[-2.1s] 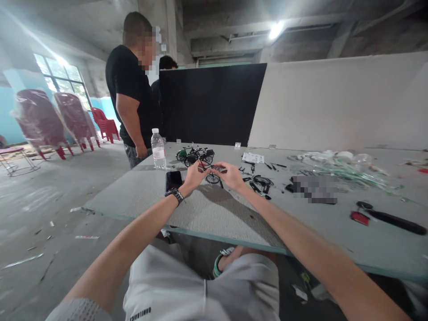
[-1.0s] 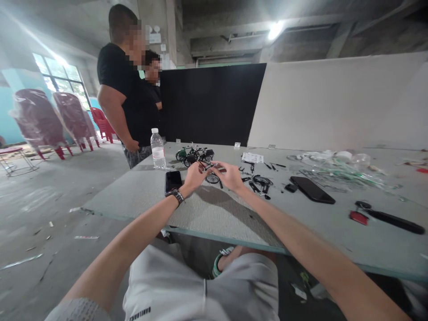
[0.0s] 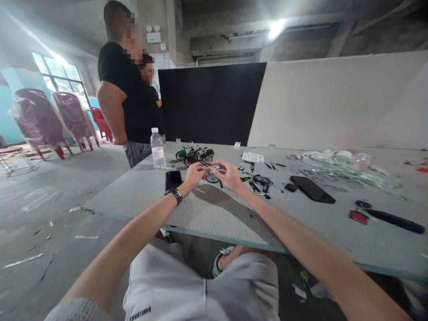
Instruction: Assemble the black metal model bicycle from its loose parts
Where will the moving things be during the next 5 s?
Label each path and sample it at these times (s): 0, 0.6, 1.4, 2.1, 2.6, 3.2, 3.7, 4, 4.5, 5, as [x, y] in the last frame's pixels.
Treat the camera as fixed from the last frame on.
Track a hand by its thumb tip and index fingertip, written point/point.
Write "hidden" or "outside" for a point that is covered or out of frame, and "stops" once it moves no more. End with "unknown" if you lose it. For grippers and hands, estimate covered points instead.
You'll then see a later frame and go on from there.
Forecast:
right hand: [211, 168]/[210, 165] [212, 169]/[209, 166] [214, 169]/[208, 163] [218, 169]/[210, 165] [217, 169]/[209, 166] [217, 168]/[210, 166] [235, 167]/[230, 169] [243, 172]/[241, 172] [234, 177]/[234, 174] [233, 175]/[231, 175]

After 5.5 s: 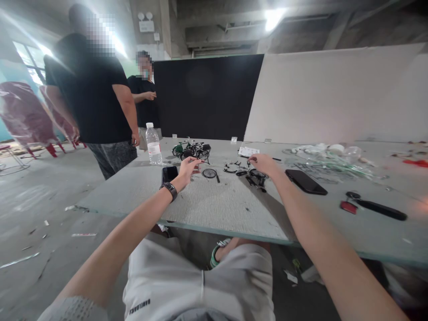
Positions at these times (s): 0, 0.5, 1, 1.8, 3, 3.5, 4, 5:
curved black model mudguard: hidden hidden hidden [226, 162] [219, 161] [211, 166] [207, 170] hidden
right hand: [250, 160]/[248, 162] [260, 169]/[256, 167] [252, 167]/[250, 168] [229, 158]/[226, 160] [221, 154]/[222, 156] [209, 168]/[207, 164] [206, 171]/[205, 173] [207, 173]/[208, 172]

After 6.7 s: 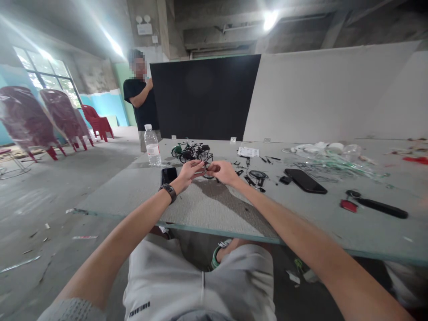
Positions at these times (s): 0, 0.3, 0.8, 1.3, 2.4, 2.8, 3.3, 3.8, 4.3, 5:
right hand: [206, 172]/[209, 174] [205, 173]/[208, 174] [205, 173]/[209, 174] [208, 171]/[211, 173] [206, 173]/[208, 175] [206, 172]/[208, 174] [207, 172]/[208, 173] [204, 172]/[206, 174] [205, 172]/[207, 174] [210, 161]/[213, 158]

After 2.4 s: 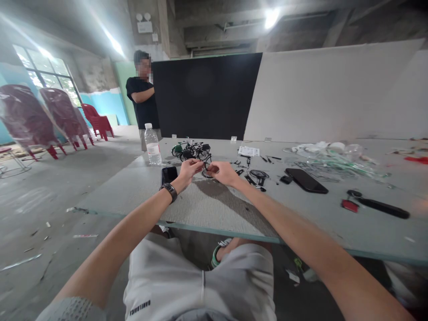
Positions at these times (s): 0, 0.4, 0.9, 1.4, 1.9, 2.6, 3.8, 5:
left hand: [205, 161]/[200, 164] [205, 161]/[201, 163] [205, 160]/[202, 163] [205, 160]/[201, 162] [206, 161]/[202, 162] [208, 163]/[203, 163] stops
right hand: [206, 173]/[209, 174] [206, 171]/[208, 174] [208, 171]/[208, 172] [205, 171]/[206, 174] [206, 171]/[207, 174] [210, 160]/[213, 157] [210, 160]/[210, 164] [211, 159]/[213, 159]

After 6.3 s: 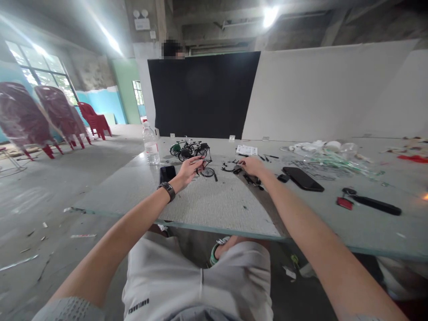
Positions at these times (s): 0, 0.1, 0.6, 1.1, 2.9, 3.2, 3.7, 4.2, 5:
thin black model bicycle strut: hidden hidden hidden hidden hidden [222, 159] [218, 165] [212, 166] hidden
right hand: [242, 165]/[239, 164] [243, 164]/[240, 164] [257, 173]/[254, 168] [256, 172]/[254, 168] unknown

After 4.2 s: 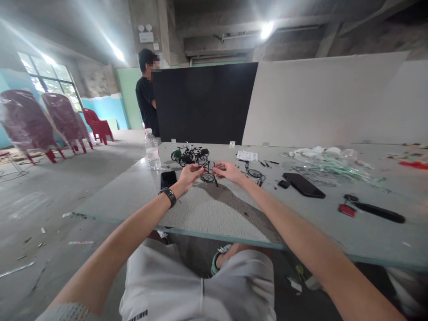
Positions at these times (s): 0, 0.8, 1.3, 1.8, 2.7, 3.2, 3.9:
right hand: [211, 168]/[213, 170] [206, 170]/[212, 169] [210, 166]/[211, 167] [212, 169]/[210, 171] [214, 168]/[212, 172] [213, 169]/[213, 172] [223, 171]/[224, 175]

